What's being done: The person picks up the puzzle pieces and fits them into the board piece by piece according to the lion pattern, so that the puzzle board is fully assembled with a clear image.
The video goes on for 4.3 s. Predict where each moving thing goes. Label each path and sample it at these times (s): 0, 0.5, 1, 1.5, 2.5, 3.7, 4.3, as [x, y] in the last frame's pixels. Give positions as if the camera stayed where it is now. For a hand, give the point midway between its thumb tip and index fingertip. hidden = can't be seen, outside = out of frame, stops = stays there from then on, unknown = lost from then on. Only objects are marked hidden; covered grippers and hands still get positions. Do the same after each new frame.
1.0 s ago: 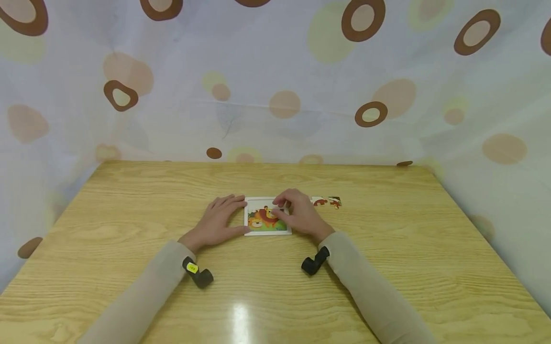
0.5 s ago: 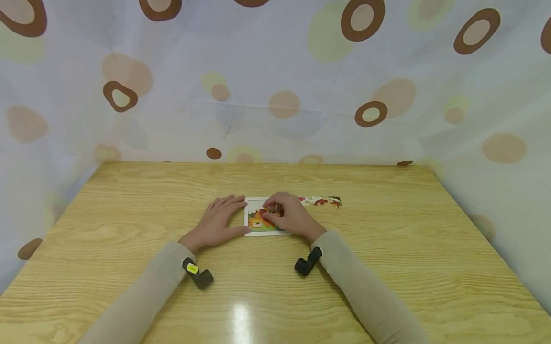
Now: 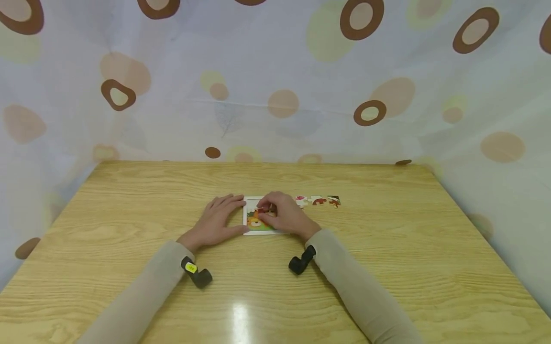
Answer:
green and orange puzzle piece: [253, 215] [253, 215] [253, 214] [254, 214] [254, 212] [263, 205] [287, 208]
right hand: [264, 211] [262, 213] [263, 213] [263, 211] [261, 209] [275, 200] [296, 204]

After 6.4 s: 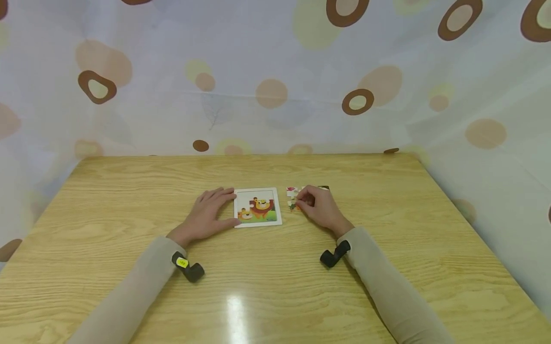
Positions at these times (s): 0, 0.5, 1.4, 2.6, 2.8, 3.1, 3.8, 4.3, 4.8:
right hand: [302, 200] [302, 198] [288, 196] [265, 205] [264, 206] [264, 206] [264, 206] stops

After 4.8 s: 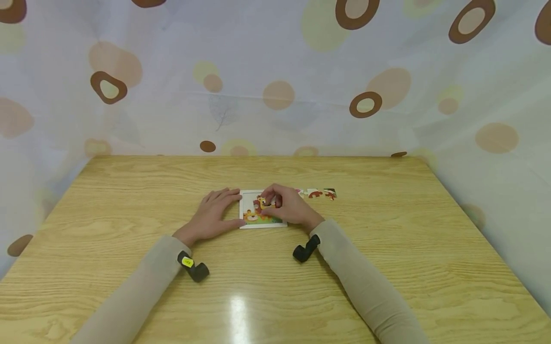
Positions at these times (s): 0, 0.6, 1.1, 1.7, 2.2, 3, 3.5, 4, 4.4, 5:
puzzle piece with lion's ear and mane: [261, 204] [262, 201] [271, 195] [283, 194] [300, 201] [314, 202] stops
right hand: [268, 203] [270, 197] [280, 190] [292, 189] [310, 193] [324, 198] [324, 199] [323, 199] [324, 198] [318, 196]

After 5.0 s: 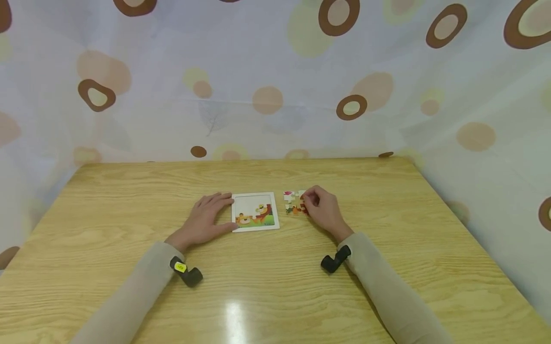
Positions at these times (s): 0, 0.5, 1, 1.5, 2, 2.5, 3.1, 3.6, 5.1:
puzzle piece with lion's face and tail: [264, 209] [264, 209] [264, 209] [264, 209] [264, 209] [265, 209] [264, 209] [264, 207] [277, 201]
right hand: [309, 197] [304, 196] [289, 201] [276, 207] [273, 211] [273, 210] [273, 209] [271, 210] [284, 198]

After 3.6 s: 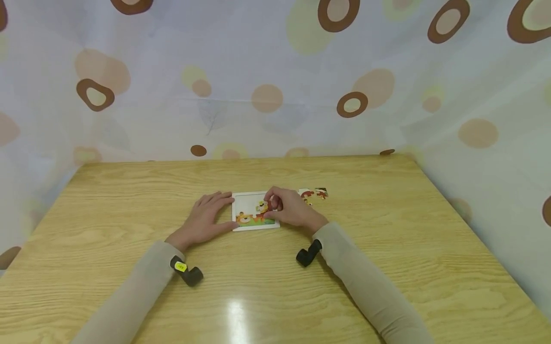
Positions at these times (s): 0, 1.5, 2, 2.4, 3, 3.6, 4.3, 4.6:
puzzle piece with lion's face and tail: [264, 205] [277, 200] [298, 197] [314, 201] [324, 204] stops
right hand: [271, 208] [284, 196] [307, 195] [321, 196] [331, 199] [332, 199] [334, 198] [330, 196]

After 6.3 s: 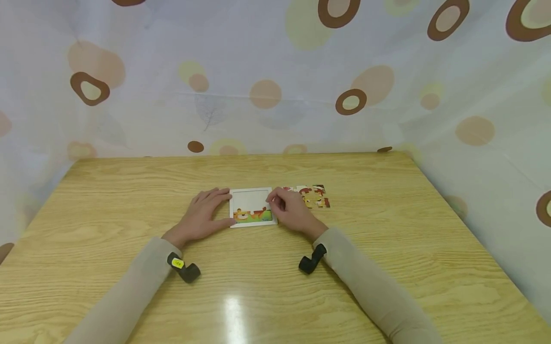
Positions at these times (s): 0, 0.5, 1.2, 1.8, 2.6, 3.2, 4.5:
right hand: [275, 201] [262, 208] [254, 214] [250, 217] stops

